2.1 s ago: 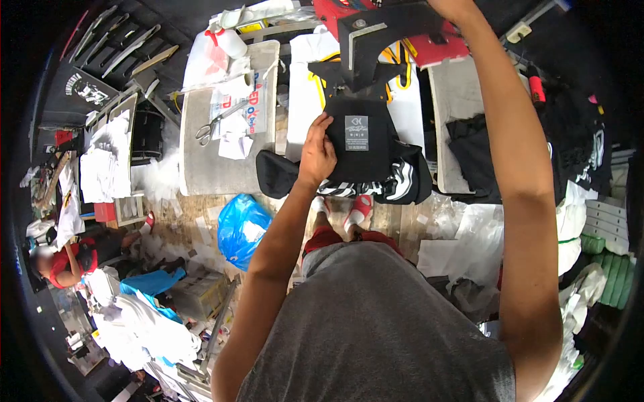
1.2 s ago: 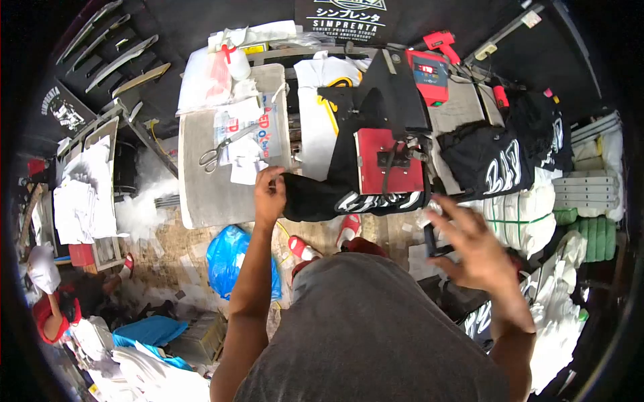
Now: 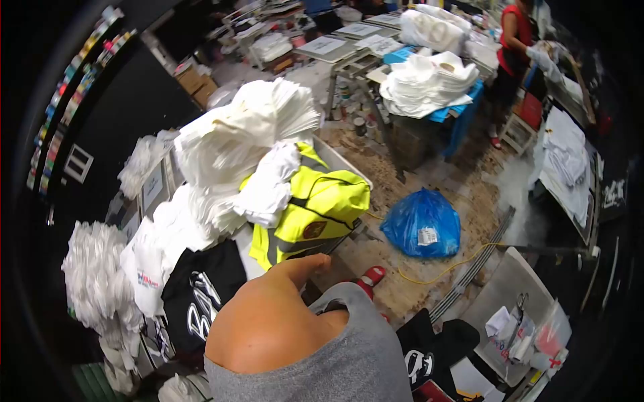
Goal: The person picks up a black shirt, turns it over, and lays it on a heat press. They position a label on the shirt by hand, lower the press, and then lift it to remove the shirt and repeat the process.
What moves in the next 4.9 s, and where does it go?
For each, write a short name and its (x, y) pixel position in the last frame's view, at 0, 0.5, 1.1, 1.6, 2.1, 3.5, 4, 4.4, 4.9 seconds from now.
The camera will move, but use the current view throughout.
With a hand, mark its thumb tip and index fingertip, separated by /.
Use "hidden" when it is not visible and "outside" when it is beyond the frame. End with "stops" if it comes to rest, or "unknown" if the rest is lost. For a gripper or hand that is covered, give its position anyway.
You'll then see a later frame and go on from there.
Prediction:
left hand: (329, 268)/(325, 265) (312, 271)/(315, 267) (224, 302)/(231, 302) (206, 290)/(206, 294) (206, 290)/(207, 293) (190, 252)/(187, 249) (173, 239)/(176, 239) (177, 240)/(176, 233) (187, 251)/(184, 246)
right hand: (425, 389)/(449, 394) (413, 385)/(438, 388) (364, 335)/(388, 334) (356, 326)/(379, 327) (371, 336)/(395, 339) (416, 384)/(437, 392) (421, 383)/(433, 394) (411, 383)/(422, 395) (421, 388)/(423, 400)

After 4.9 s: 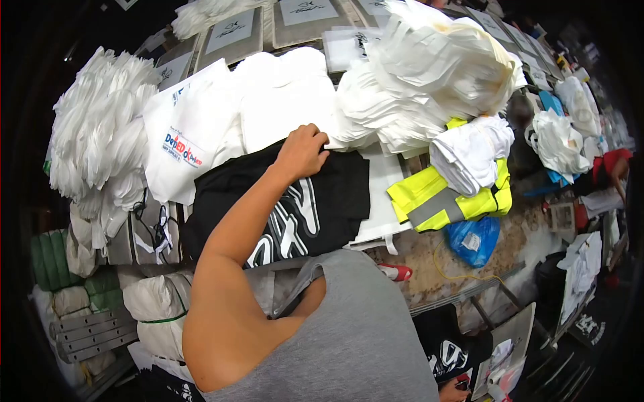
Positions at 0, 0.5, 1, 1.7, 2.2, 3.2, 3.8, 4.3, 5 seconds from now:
red and black swing-away heat press: hidden hidden hidden outside (432, 401) outside outside outside outside
left hand: (327, 151)/(325, 142) (288, 123)/(288, 122) (288, 120)/(284, 123) (512, 236)/(509, 237) (471, 301)/(469, 298) (471, 231)/(469, 228) (491, 246)/(487, 243) (489, 245)/(487, 242) (477, 247)/(475, 245)
right hand: (462, 378)/(466, 388) (463, 379)/(469, 389) (466, 376)/(468, 388) (461, 385)/(472, 394) (461, 389)/(471, 397) (467, 381)/(465, 393) (468, 381)/(466, 393) (470, 381)/(466, 389) (502, 395)/outside

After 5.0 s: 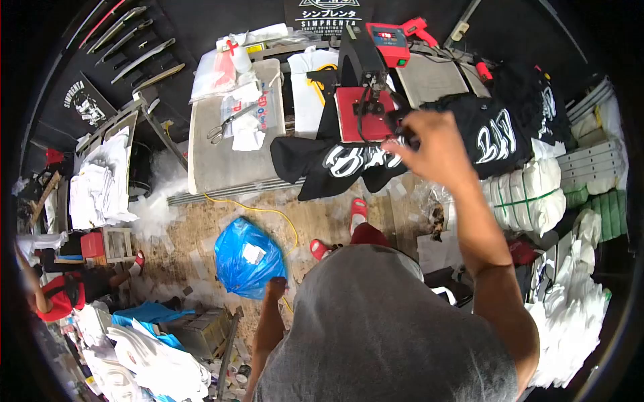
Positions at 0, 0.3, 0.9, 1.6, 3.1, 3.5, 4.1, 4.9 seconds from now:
black T-shirt with white lettering: (340, 159) (340, 159) (340, 159) (363, 133) (339, 145) (337, 158) stops
red and black swing-away heat press: (364, 92) (366, 91) (373, 50) stops
left hand: (284, 277)/(284, 279) (285, 274)/(288, 276) (298, 238)/(301, 240) (294, 225)/(292, 227) (291, 282)/(294, 283) (294, 282)/(295, 280) (317, 297)/(317, 296) (296, 291)/(298, 287)
right hand: (387, 147)/(407, 124) (357, 9)/outside (432, 31)/(438, 30) (429, 111)/(425, 112) (349, 126)/(355, 115) (354, 124)/(350, 119) (342, 131)/(356, 123) (358, 107)/(357, 96)

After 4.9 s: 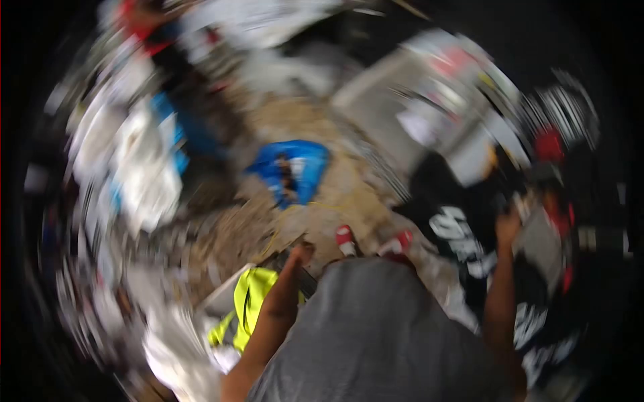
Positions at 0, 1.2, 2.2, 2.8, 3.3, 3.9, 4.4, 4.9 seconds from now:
red and black swing-away heat press: (543, 186) (543, 186) (543, 186) (543, 186) (543, 186) (543, 186) (555, 200) hidden

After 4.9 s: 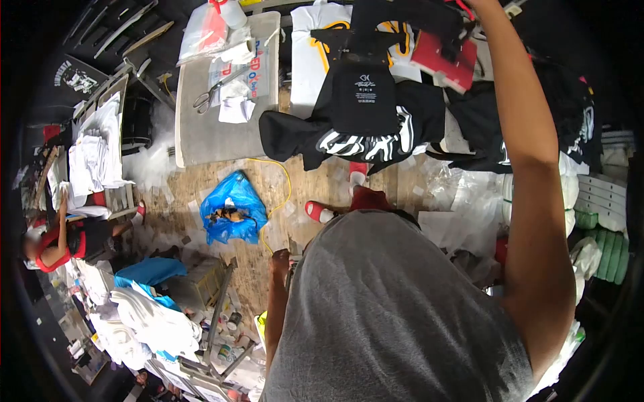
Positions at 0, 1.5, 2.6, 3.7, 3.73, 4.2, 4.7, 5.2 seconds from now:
red and black swing-away heat press: hidden (348, 86) (361, 81) (366, 78) (365, 78) (366, 76) (368, 74) (372, 72)

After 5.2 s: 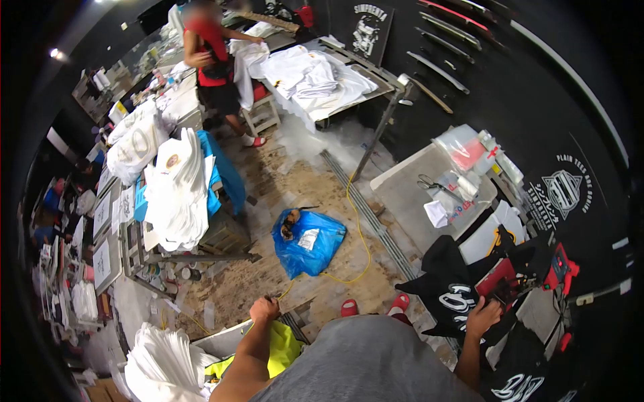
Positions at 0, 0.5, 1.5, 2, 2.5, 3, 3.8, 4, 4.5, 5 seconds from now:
black T-shirt with white lettering: (453, 291) (453, 291) (453, 291) (453, 291) (454, 304) (446, 305) (453, 334) (448, 335) (479, 318) (529, 325)
red and black swing-away heat press: (511, 278) (510, 277) (511, 279) (546, 272) (541, 263) (541, 263) (541, 263) (541, 263) (541, 263) hidden
left hand: (275, 296)/(268, 300) (273, 296)/(266, 302) (303, 286)/(297, 287) (479, 248)/(475, 248) (499, 255)/(497, 265) (465, 297)/(470, 294) (421, 350)/(422, 340) (428, 351)/(422, 344) (502, 334)/(499, 325) (575, 321)/(559, 307)
right hand: (484, 295)/(491, 298) (483, 296)/(490, 298) (563, 235)/(573, 239) (583, 254)/(586, 238) (506, 295)/(501, 290) (481, 329)/(487, 323) (480, 334)/(480, 327) (498, 342)/(499, 333) (572, 353)/(568, 341) unknown

